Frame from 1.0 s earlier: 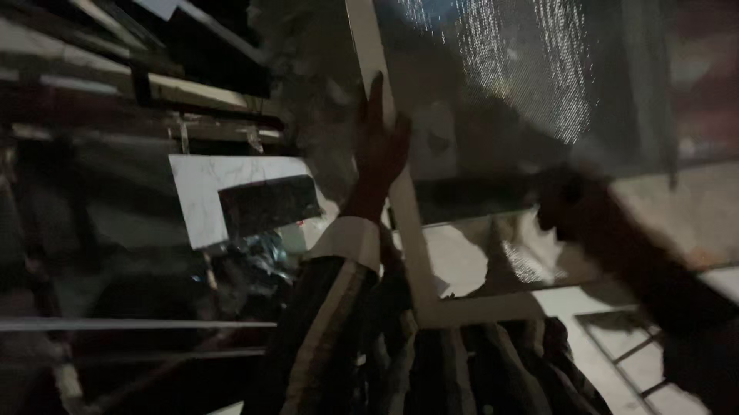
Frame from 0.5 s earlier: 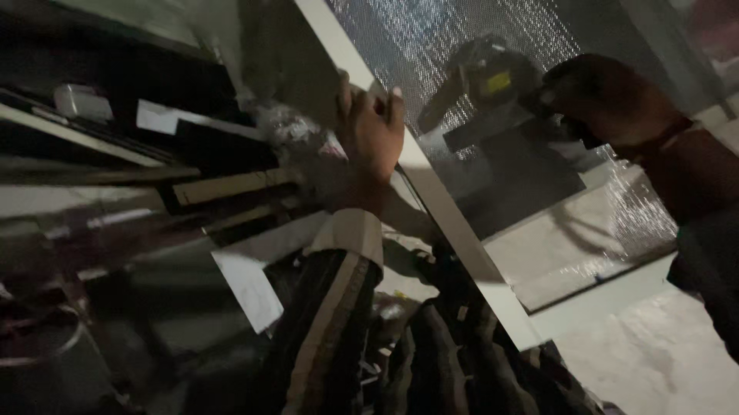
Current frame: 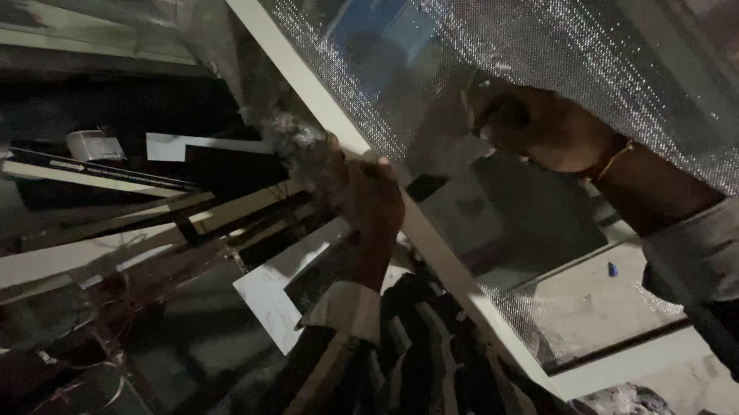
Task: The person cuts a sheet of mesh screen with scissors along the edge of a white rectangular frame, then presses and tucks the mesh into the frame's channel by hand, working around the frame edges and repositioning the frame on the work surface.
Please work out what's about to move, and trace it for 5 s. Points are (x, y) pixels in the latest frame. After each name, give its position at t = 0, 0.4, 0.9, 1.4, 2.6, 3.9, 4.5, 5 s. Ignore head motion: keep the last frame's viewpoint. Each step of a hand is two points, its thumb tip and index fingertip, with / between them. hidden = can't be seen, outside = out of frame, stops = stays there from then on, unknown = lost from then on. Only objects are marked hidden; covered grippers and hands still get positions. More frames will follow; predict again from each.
dark flat metal hand tool: (445, 171) (442, 171) (437, 187) (455, 187) (512, 272) (393, 113) (412, 140) (416, 144)
left hand: (384, 159)/(381, 167) (382, 159)/(374, 172) (391, 155)/(376, 169) (390, 157)/(376, 173) (387, 155)/(375, 158) (349, 118)/(323, 116) (351, 112)/(327, 110) (349, 106)/(320, 104)
right hand: (487, 140)/(483, 128) (490, 145)/(492, 137) (453, 163)/(441, 145) (471, 180)/(478, 152) (549, 280)/(534, 265) (429, 88)/(443, 90) (449, 122)/(462, 110) (456, 142)/(455, 129)

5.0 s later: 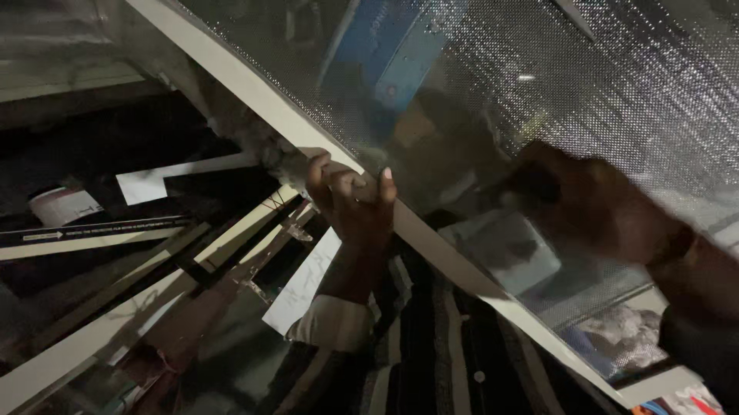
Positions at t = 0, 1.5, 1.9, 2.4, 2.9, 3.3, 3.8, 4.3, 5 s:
dark flat metal hand tool: (471, 209) (498, 179) (405, 91) (355, 76) (351, 74) (320, 53) (351, 99) (383, 120) (430, 175)
left hand: (384, 171)/(356, 179) (313, 134)/(303, 137) (283, 99)/(277, 103) (305, 109)/(266, 83) (297, 97)/(245, 67) (296, 98)/(247, 65) (285, 91)/(243, 64) (288, 86)/(243, 63) (281, 89)/(237, 60)
right hand: (519, 207)/(512, 188) (541, 174)/(540, 166) (452, 61)/(460, 57) (410, 35)/(403, 41) (382, 49)/(390, 49) (328, 57)/(344, 57) (404, 67)/(375, 78) (452, 85)/(407, 87) (472, 145)/(451, 138)

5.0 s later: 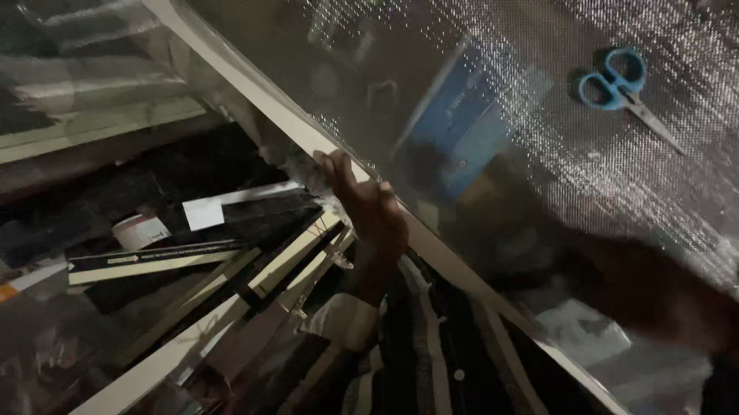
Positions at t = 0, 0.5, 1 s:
dark flat metal hand tool: (522, 280) (502, 191) (359, 103)
left hand: (378, 184)/(338, 155) (351, 169)/(311, 146) (310, 107)/(264, 89)
right hand: (569, 266)/(539, 243) (565, 198)/(548, 177) (392, 71)/(397, 68)

